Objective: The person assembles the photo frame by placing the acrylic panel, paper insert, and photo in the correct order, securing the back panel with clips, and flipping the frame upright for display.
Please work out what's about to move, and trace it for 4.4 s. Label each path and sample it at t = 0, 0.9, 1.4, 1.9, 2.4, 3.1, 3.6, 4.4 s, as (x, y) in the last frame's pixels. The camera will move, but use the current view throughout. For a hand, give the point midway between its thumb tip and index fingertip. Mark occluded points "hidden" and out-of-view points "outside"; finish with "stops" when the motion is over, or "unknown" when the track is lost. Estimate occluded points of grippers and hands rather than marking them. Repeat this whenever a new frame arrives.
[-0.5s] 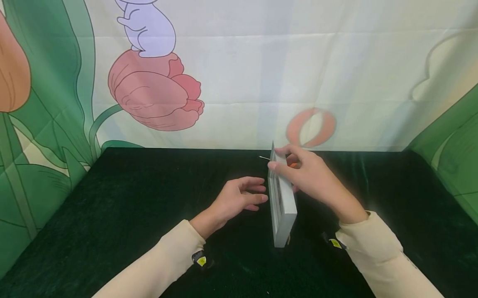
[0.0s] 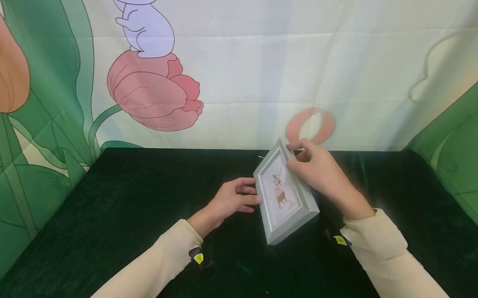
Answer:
gray photo frame with plant picture: (285, 191) (276, 179) (272, 177) (267, 174) (262, 171) (254, 172) (252, 175) (251, 182)
left hand: (258, 186) (245, 168) (241, 162) (236, 158) (232, 156) (228, 157) (227, 160) (228, 167)
right hand: (285, 154) (291, 148) (288, 151) (287, 151) (284, 150) (275, 156) (273, 162) (270, 169)

